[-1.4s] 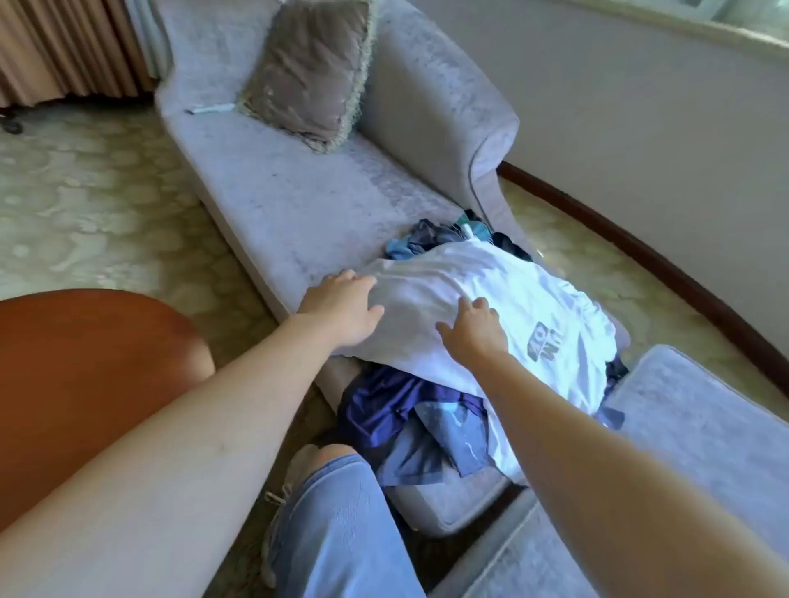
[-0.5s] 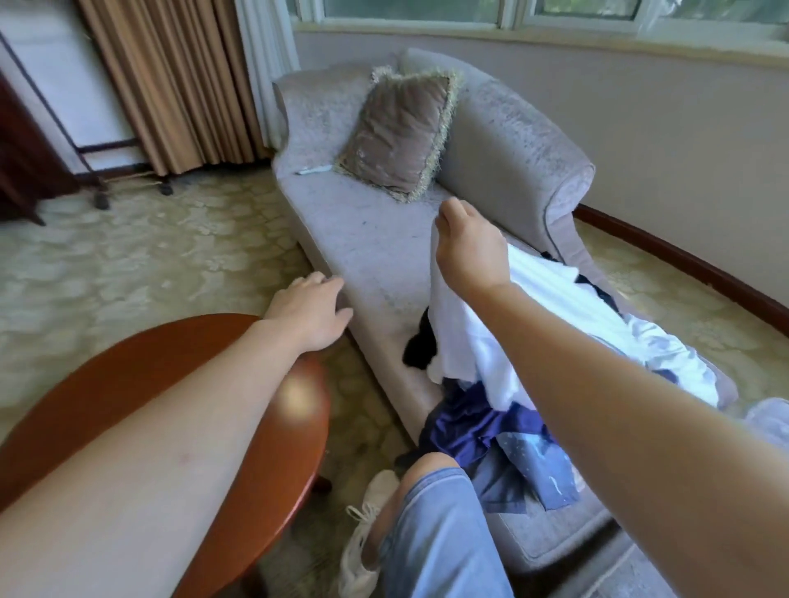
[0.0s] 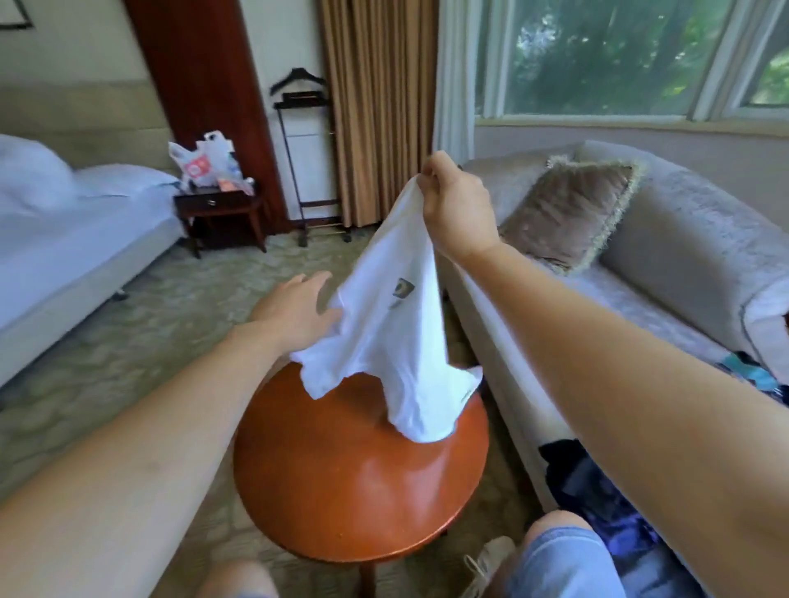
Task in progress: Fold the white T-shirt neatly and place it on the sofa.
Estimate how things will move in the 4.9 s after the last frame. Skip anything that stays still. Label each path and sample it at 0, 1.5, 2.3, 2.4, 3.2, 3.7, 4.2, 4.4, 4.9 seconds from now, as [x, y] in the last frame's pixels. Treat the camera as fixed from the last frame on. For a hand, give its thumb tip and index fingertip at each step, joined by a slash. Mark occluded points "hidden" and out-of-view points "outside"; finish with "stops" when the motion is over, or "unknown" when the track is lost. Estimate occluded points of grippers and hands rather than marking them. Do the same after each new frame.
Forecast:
white T-shirt: [394, 327] [336, 398] [347, 405] [348, 407] [339, 417] [318, 391] [344, 439] [354, 442] [359, 432]
left hand: [340, 308]/[325, 270] [305, 366]/[312, 370] [330, 378]/[337, 365] [321, 392]/[322, 395] [274, 329]/[279, 334] [224, 262]/[228, 248] [326, 320]/[339, 313] [361, 301]/[360, 339] [352, 325]/[358, 326]
right hand: [430, 176]/[430, 183] [408, 380]/[403, 377] [385, 340]/[381, 350] [394, 339]/[391, 350] [404, 388]/[396, 402] [402, 241]/[392, 240] [387, 315]/[372, 297] [386, 339]/[375, 317] [366, 343]/[380, 356]

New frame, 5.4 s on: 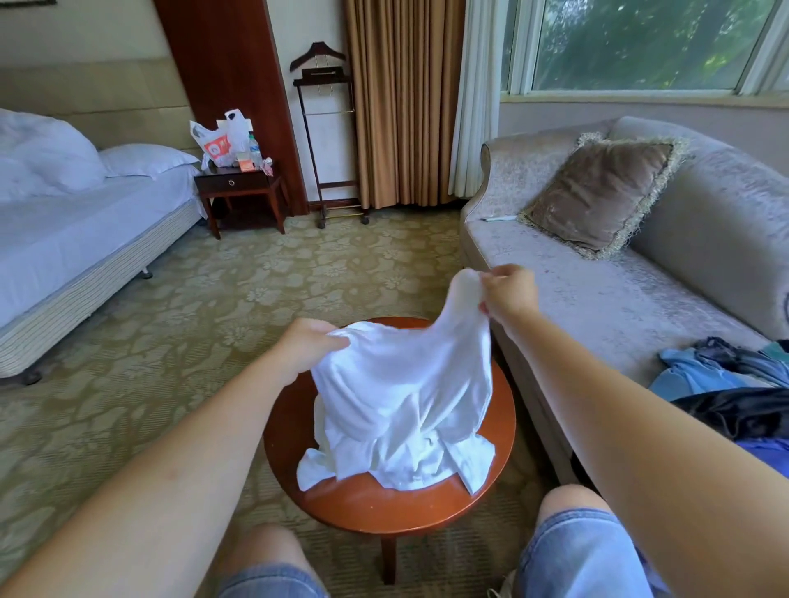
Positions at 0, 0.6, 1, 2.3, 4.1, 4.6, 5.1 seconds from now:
white T-shirt: [404, 401] [404, 404] [408, 394] [402, 432] [359, 213] [394, 444] [409, 500]
left hand: [348, 344]/[348, 341] [393, 353]/[394, 353] [349, 339]/[349, 350] [313, 355]/[321, 340] [208, 147]/[216, 137] [269, 411]/[277, 413] [314, 507]/[288, 524]
right hand: [484, 277]/[485, 279] [430, 300]/[434, 311] [465, 299]/[468, 308] [482, 357]/[489, 359] [506, 139]/[495, 145] [518, 363]/[513, 358] [528, 486]/[544, 500]

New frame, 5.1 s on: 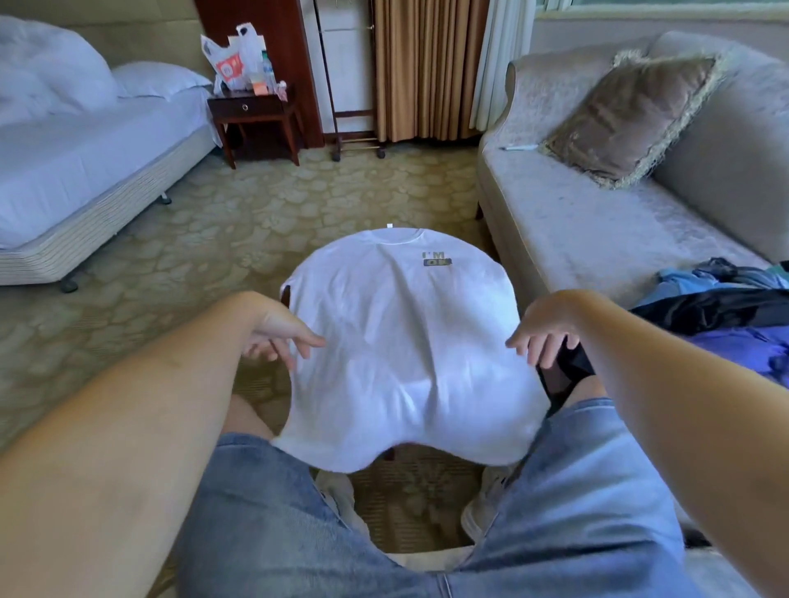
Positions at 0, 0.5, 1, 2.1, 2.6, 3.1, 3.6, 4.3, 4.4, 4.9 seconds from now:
white T-shirt: [404, 351] [392, 322] [393, 323] [391, 328] [404, 334] [395, 327] [399, 329] [387, 329] [390, 328] [393, 330]
left hand: [323, 347]/[302, 363] [368, 301]/[353, 280] [374, 313]/[355, 293] [359, 307]/[354, 298] [301, 298]/[267, 282] [277, 273]/[257, 248] [330, 283]/[327, 275] [330, 288]/[309, 275] [353, 281]/[334, 266] [417, 291]/[399, 275]
right hand: [509, 345]/[522, 360] [421, 296]/[437, 281] [422, 305]/[440, 286] [397, 310]/[413, 302] [369, 303]/[387, 287] [352, 302]/[367, 282] [383, 306]/[398, 286] [382, 291]/[398, 277] [427, 276]/[445, 264] [511, 278]/[502, 296]

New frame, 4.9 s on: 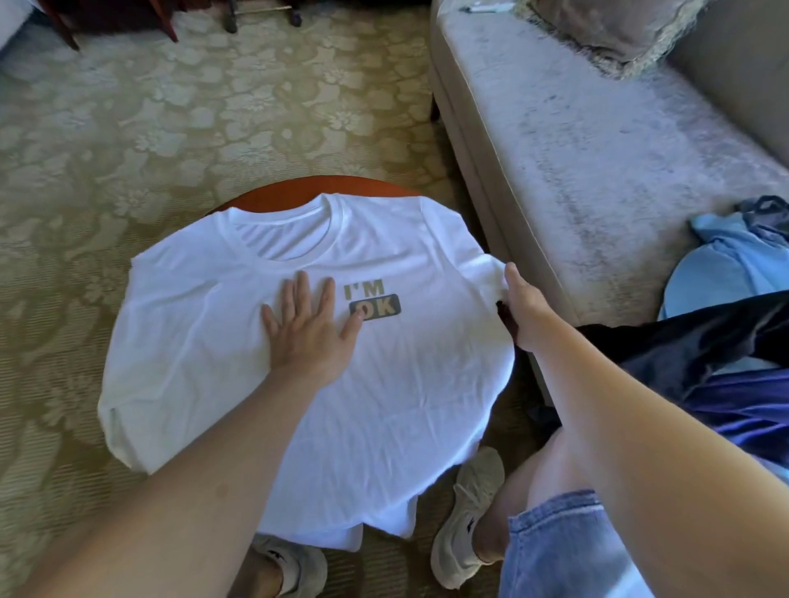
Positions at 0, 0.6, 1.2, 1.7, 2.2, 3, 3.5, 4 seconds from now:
white T-shirt: [327, 370] [313, 377] [321, 368] [328, 348] [318, 368] [318, 369] stops
left hand: [357, 309]/[326, 274] [335, 305]/[307, 271] [256, 298]/[209, 277] [263, 273]/[219, 249] [234, 345]/[183, 305] [207, 345]/[146, 330] [169, 416]/[128, 422] [134, 378]/[134, 363]
right hand: [503, 265]/[488, 288] [383, 306]/[386, 313] [368, 277]/[392, 242] [378, 244]/[402, 219] [392, 318]/[407, 278] [451, 327]/[488, 287] [462, 368]/[472, 382] [449, 317]/[452, 289]

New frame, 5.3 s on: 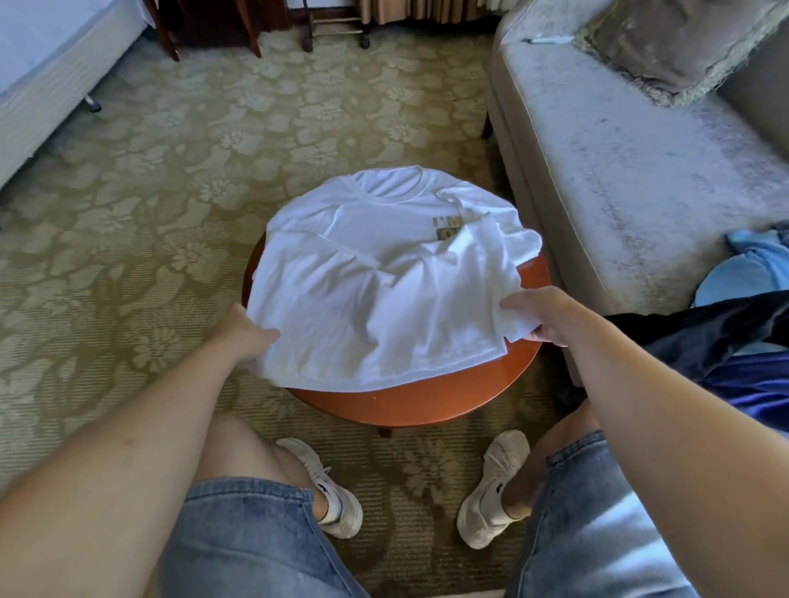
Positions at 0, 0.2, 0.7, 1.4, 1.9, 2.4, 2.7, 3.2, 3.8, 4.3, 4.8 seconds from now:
white T-shirt: [388, 284] [388, 285] [395, 284] [403, 281] [405, 279] [399, 283] [400, 317] [402, 377] [403, 377] [408, 288] [394, 262]
left hand: [279, 332]/[249, 321] [274, 322]/[265, 326] [278, 275]/[277, 268] [301, 279]/[296, 276] [304, 274]/[304, 260] [264, 255]/[275, 270] [251, 280]/[262, 295] [211, 333]/[225, 334] [190, 332]/[202, 342] [187, 194]/[190, 191] [201, 163]/[201, 170]
right hand: [503, 313]/[501, 314] [506, 297]/[512, 306] [506, 303]/[512, 300] [550, 293]/[553, 283] [534, 274]/[522, 277] [551, 240]/[534, 266] [592, 245]/[569, 268] [621, 291]/[595, 306] [652, 278]/[625, 286] [619, 172]/[603, 185] [558, 136]/[551, 148]

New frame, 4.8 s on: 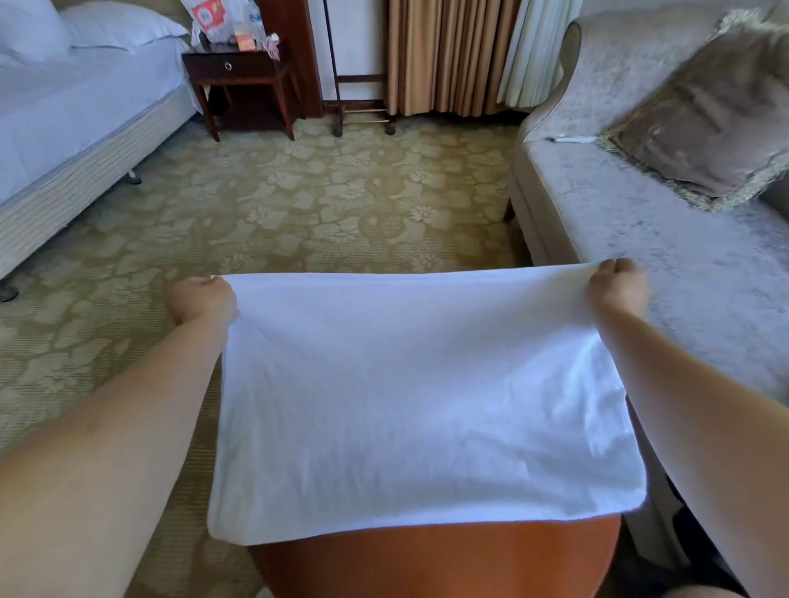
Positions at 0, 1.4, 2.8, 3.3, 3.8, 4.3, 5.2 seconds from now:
white T-shirt: [419, 401] [416, 405] [424, 434] [407, 422] [380, 426] [448, 441] [459, 428]
left hand: [210, 281]/[210, 284] [368, 439]/[329, 397] [278, 444]/[226, 393] [245, 435]/[267, 416] [209, 398]/[219, 360] [427, 407]/[419, 348] [446, 473]/[400, 415]
right hand: [613, 265]/[603, 274] [461, 444]/[489, 401] [471, 476]/[505, 429] [426, 450]/[453, 401] [366, 457]/[396, 402] [537, 421]/[537, 410] [533, 470]/[538, 418]

